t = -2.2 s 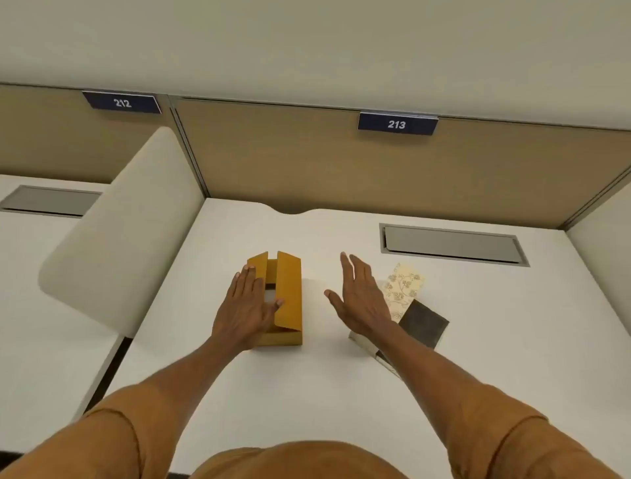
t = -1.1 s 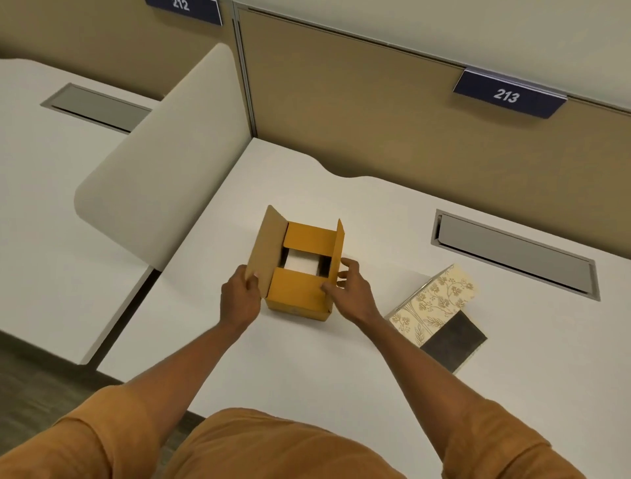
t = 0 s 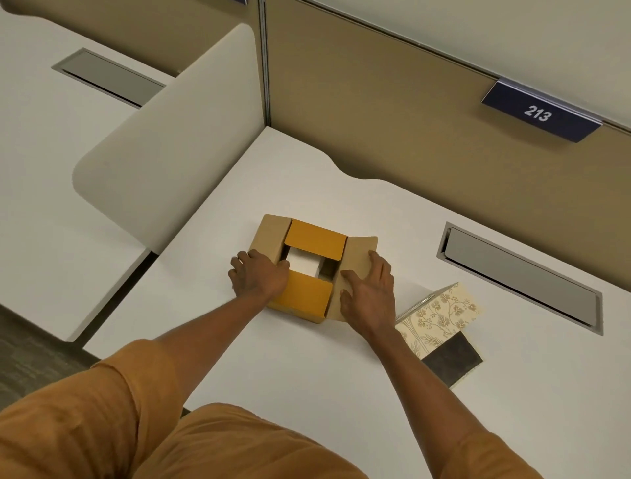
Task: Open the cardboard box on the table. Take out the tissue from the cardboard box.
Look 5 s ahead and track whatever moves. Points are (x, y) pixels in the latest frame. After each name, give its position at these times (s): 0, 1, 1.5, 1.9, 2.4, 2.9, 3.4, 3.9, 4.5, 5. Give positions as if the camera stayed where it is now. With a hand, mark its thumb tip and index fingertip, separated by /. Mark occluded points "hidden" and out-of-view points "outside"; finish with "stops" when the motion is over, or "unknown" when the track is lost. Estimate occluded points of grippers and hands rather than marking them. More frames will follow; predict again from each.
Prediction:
left hand: (283, 262)/(253, 260) (294, 308)/(260, 262) (295, 308)/(260, 262) (296, 309)/(260, 261) (302, 257)/(291, 248) (306, 238)/(284, 255) (304, 236)/(299, 261) (303, 235)/(301, 262) (306, 240)/(288, 259) (308, 257)/(289, 259)
right hand: (348, 294)/(347, 276) (345, 265)/(341, 231) (320, 231)/(336, 216) (323, 241)/(336, 222) (306, 261)/(319, 255) (299, 265)/(325, 270) (298, 260)/(317, 272) (294, 262)/(317, 274) (294, 264)/(305, 278) (304, 274)/(306, 278)

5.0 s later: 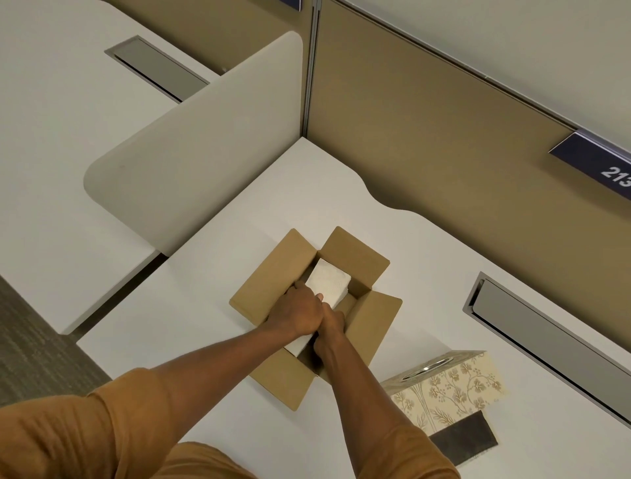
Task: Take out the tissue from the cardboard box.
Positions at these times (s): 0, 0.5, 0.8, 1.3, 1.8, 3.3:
stack of white tissues: (315, 301) (311, 310) (311, 311) (315, 309) (334, 312) (394, 425)
left hand: (318, 292)/(299, 288) (299, 283)/(310, 254) (298, 280)/(309, 258) (299, 283)/(309, 258) (305, 276)/(310, 261) (388, 452)/(368, 382)
right hand: (312, 306)/(313, 312) (304, 302)/(317, 309) (306, 301)/(319, 307) (312, 297)/(316, 292) (335, 303)/(331, 292) (413, 413)/(415, 389)

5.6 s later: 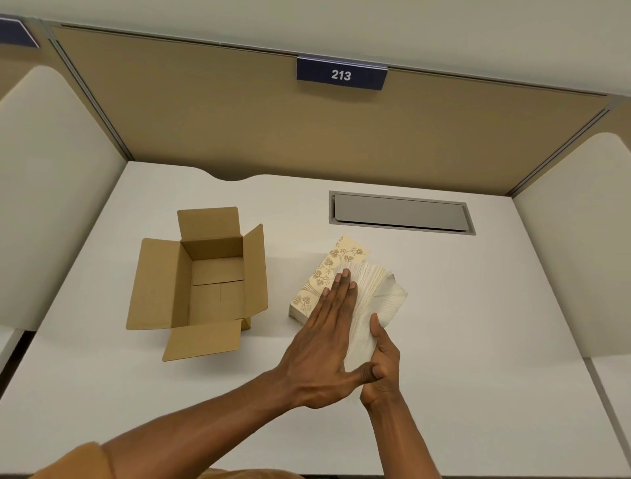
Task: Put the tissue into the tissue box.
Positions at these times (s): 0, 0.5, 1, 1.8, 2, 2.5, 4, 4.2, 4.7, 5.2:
stack of white tissues: hidden (366, 304) (366, 325) (359, 309) (355, 305) (352, 306) (360, 308) (355, 314) hidden hidden
cream floral tissue box: (326, 278) (326, 278) (336, 274) (336, 278) (336, 277) (336, 278) (348, 285) (350, 289) (350, 293) (354, 297)

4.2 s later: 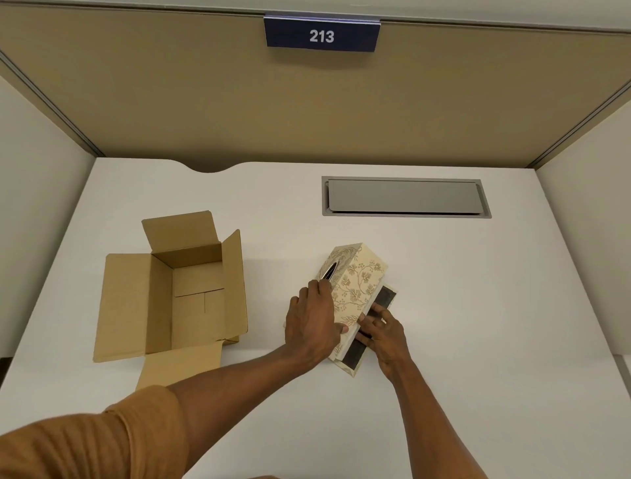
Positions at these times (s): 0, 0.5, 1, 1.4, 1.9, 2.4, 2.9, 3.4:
cream floral tissue box: (345, 296) (345, 302) (352, 303) (354, 305) (351, 305) (353, 307) (345, 294) (338, 259)
left hand: (348, 323)/(327, 285) (357, 337)/(347, 300) (360, 347)/(361, 314) (355, 362)/(358, 337) (344, 366)/(350, 333) (337, 385)/(328, 343) (305, 341)/(320, 310) (295, 275)/(312, 253)
right hand: (356, 314)/(363, 303) (361, 328)/(365, 304) (374, 339)/(372, 321) (380, 344)/(379, 326) (384, 328)/(384, 320) (402, 299)/(419, 283) (392, 307)/(399, 285) (369, 297)/(384, 268)

